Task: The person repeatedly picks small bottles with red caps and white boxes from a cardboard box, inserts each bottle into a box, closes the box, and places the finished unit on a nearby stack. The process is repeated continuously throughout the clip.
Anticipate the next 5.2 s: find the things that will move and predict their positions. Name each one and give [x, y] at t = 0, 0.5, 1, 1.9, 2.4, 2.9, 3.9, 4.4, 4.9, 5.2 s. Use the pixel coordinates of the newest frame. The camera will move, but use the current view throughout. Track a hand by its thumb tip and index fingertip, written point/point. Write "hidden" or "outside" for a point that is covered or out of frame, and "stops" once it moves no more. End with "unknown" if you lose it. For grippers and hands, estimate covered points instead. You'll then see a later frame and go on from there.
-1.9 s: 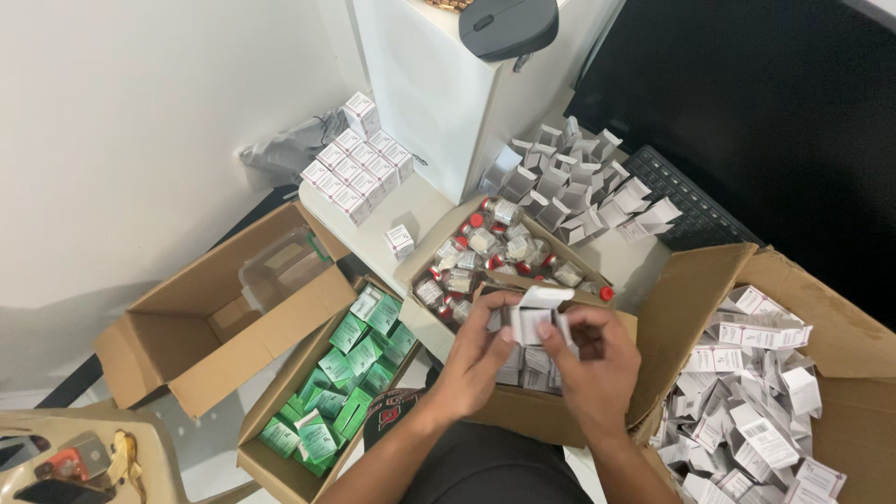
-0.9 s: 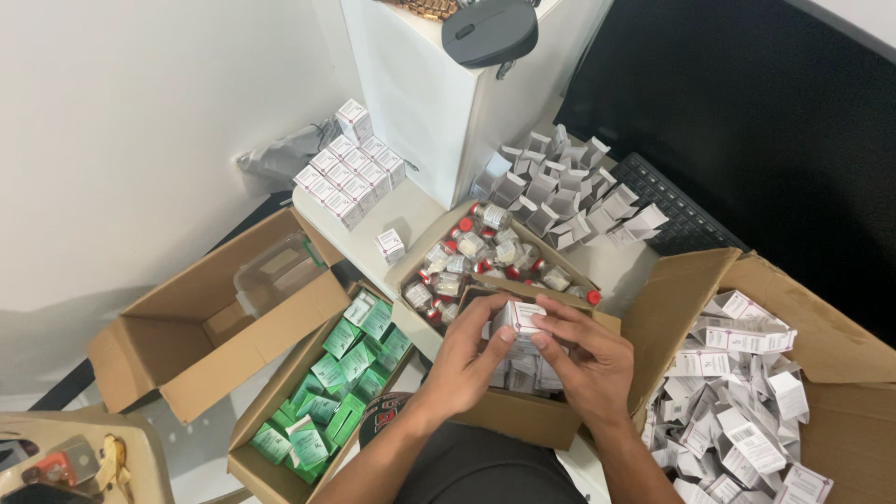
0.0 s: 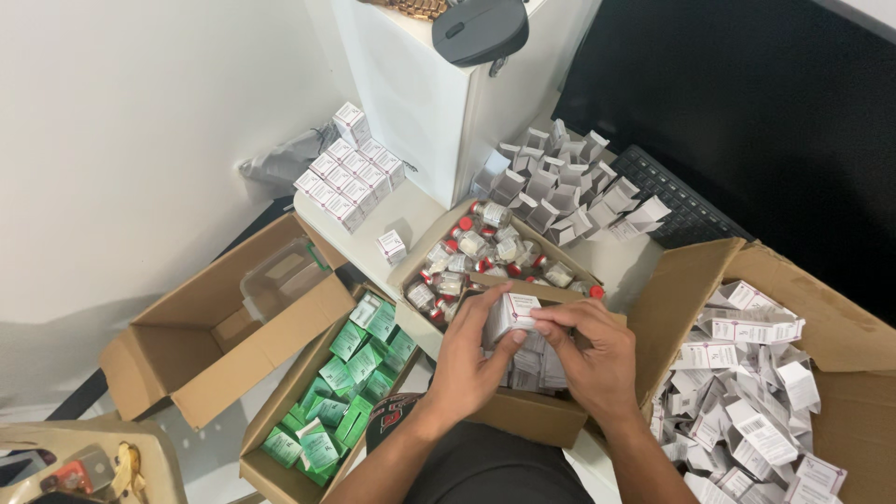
small white carton: [514, 318] [513, 313] [380, 219] [400, 209] [404, 239] stops
small white carton: [392, 246] [392, 246] [392, 246] [432, 211] stops
small white carton: hidden hidden hidden hidden hidden hidden [590, 224] [545, 290] [529, 305] [527, 303]
red-capped glass vial: hidden hidden hidden hidden hidden hidden [516, 324] [491, 283] [479, 284] [479, 283]
left hand: [520, 334]/[506, 284] [514, 326]/[515, 299] [394, 229]/[374, 210] [417, 222]/[382, 192] [392, 242]/[380, 212] [473, 264]/[483, 227] [497, 326]/[502, 294] [544, 340]/[524, 278] [535, 334]/[511, 279] [528, 334]/[510, 279]
right hand: [539, 324]/[538, 309] [523, 333]/[524, 307] [517, 350]/[516, 311] [509, 350]/[505, 324] [526, 328]/[522, 304] [546, 313]/[547, 274] [583, 229]/[589, 214] [535, 313]/[559, 263] [544, 325]/[532, 280] [538, 319]/[529, 274]

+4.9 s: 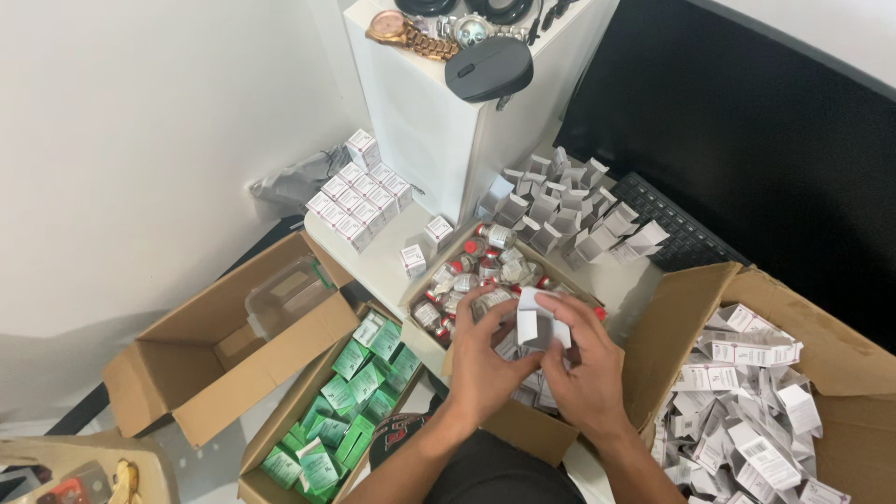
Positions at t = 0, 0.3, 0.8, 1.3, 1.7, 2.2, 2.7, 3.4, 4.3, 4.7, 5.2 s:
small white carton: [540, 323] [538, 321] [531, 332] [538, 342] [541, 351] [538, 356] [516, 331] [522, 333] [523, 333] [532, 331] [534, 331]
red-capped glass vial: [491, 302] [491, 301] [494, 306] [498, 313] [510, 311] [526, 315] [544, 347] [530, 343] hidden hidden hidden
left hand: [546, 352]/[522, 298] [539, 353]/[521, 298] [510, 328]/[516, 306] [529, 331]/[524, 321] [533, 340]/[530, 328] [531, 346]/[534, 332] [516, 325]/[516, 314] [512, 315]/[519, 320] [516, 333]/[519, 314] [521, 333]/[530, 302] [537, 349]/[535, 302]
right hand: [555, 343]/[543, 299] [549, 338]/[541, 294] [551, 333]/[542, 309] [558, 336]/[550, 324] [582, 319]/[571, 326] [546, 340]/[538, 301] [568, 355]/[566, 327] [549, 356]/[547, 334] [520, 362]/[536, 339] [531, 358]/[541, 324] [555, 334]/[553, 320]

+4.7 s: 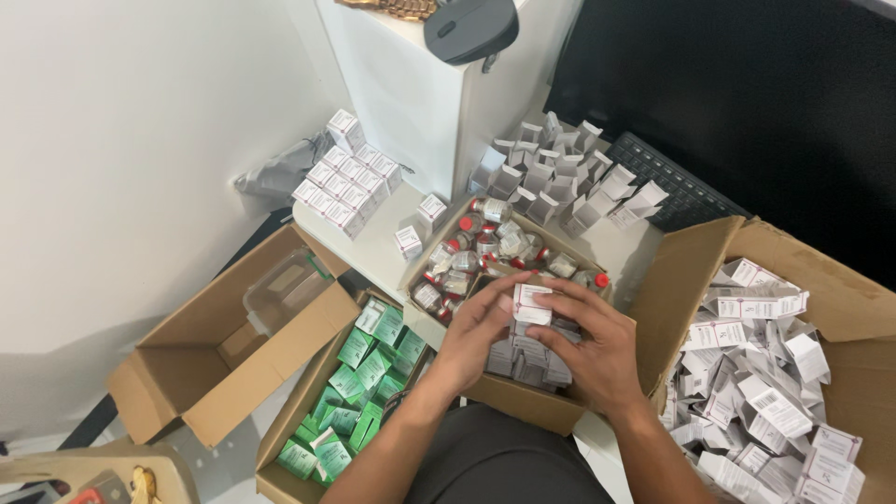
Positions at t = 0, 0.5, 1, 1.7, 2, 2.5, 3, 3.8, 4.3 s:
small white carton: [531, 307] [532, 307] [532, 305] [524, 289] [410, 208] [408, 214] stops
red-capped glass vial: [591, 280] [591, 280] [591, 280] [591, 280] [591, 280] [591, 280] [602, 278] [541, 287] [534, 284]
left hand: [520, 310]/[527, 277] [538, 325]/[533, 277] [532, 313]/[533, 284] [521, 299]/[518, 262] [424, 219]/[397, 193] [419, 224]/[401, 202] [500, 237]/[496, 215] [548, 307]/[538, 266] [544, 304]/[529, 262]
right hand: [531, 334]/[539, 298] [554, 307]/[551, 294] [544, 313]/[544, 297] [577, 300]/[561, 269] [593, 273]/[588, 247] [638, 255]/[635, 244] [602, 280]/[604, 267] [593, 251]/[600, 220] [599, 231]/[602, 221]

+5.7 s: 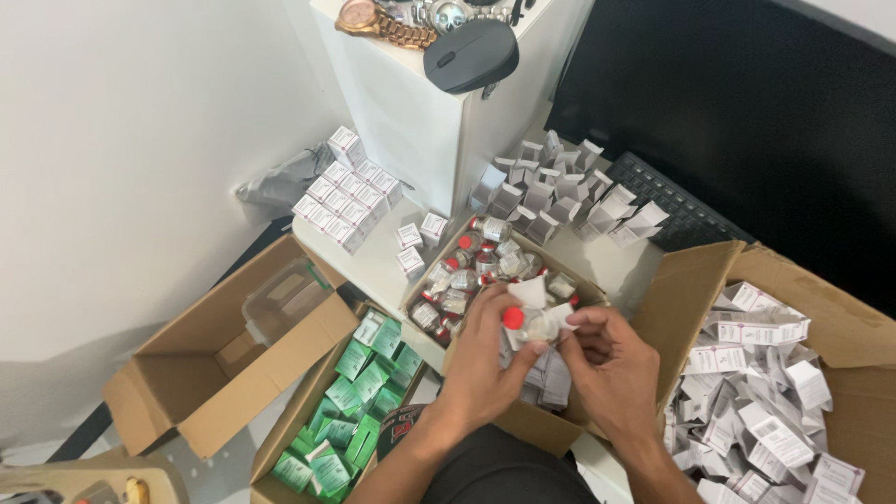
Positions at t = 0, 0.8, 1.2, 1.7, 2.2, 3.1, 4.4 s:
small white carton: [543, 311] [533, 322] [532, 327] [529, 329] [506, 310] [508, 309] [524, 322]
red-capped glass vial: [524, 323] [524, 338] [523, 338] [526, 332] [507, 313] [507, 312] hidden
folded paper leaflet: hidden hidden hidden hidden hidden [574, 338] [525, 325]
left hand: [538, 343]/[512, 299] [545, 352]/[510, 323] [537, 353]/[514, 326] [531, 361]/[507, 313] [515, 334]/[490, 294] [515, 330]/[491, 290] [512, 347]/[510, 303]
right hand: [563, 332]/[569, 319] [552, 336]/[558, 309] [547, 335]/[551, 328] [556, 332]/[561, 328] [543, 362]/[536, 336] [591, 328]/[595, 317] [522, 327]/[538, 321]

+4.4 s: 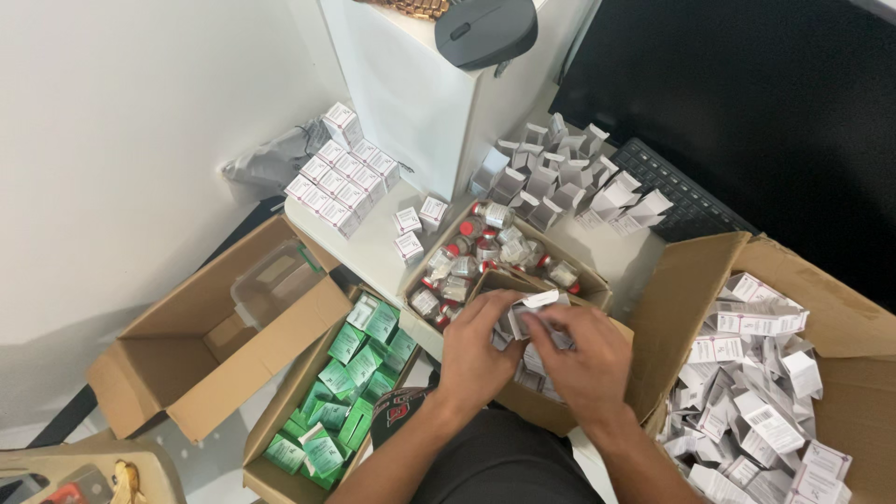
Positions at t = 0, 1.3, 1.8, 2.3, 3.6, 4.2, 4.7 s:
small white carton: [533, 315] [536, 317] [531, 326] [530, 328] [383, 249] [398, 246] [398, 246]
red-capped glass vial: hidden hidden hidden hidden [515, 250] [513, 255] [503, 286]
left hand: [518, 340]/[518, 295] [538, 346]/[536, 316] [539, 348]/[513, 309] [539, 342]/[526, 300] [394, 256]/[373, 237] [531, 295]/[501, 244] [526, 309]/[509, 273]
right hand: [530, 320]/[547, 315] [559, 329]/[551, 312] [558, 332]/[556, 317] [558, 330]/[555, 318] [579, 312]/[574, 294] [524, 272]/[505, 240] [544, 258]/[535, 269]

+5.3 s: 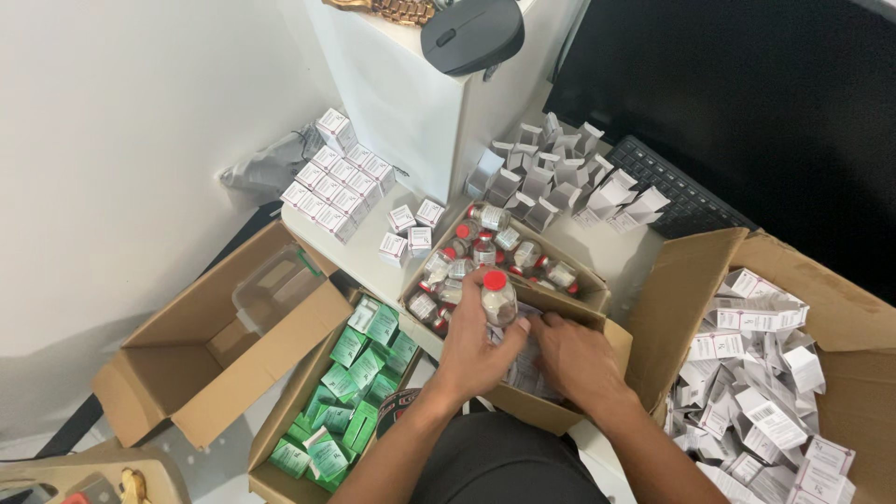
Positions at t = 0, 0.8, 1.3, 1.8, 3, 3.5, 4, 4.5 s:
small white carton: hidden hidden [558, 209] [553, 239] [536, 300] [527, 310] [507, 300] [509, 296]
red-capped glass vial: [498, 297] [485, 284] [491, 285] [510, 310] [521, 332] [517, 320] [505, 304] [509, 298]
folded paper leaflet: hidden hidden hidden hidden hidden hidden [522, 330] [550, 332]
left hand: [521, 320]/[499, 275] [508, 298]/[481, 264] [513, 301]/[482, 265] [533, 326]/[513, 284] [545, 345]/[527, 290] [518, 316]/[496, 265] [489, 296]/[496, 272] [491, 296]/[498, 268]
right hand: [541, 355]/[539, 333] [546, 280]/[541, 272] [548, 233]/[543, 216] [540, 249]/[553, 216] [548, 324]/[542, 271] [549, 328]/[547, 276] [539, 341]/[541, 331] [560, 336]/[556, 321]

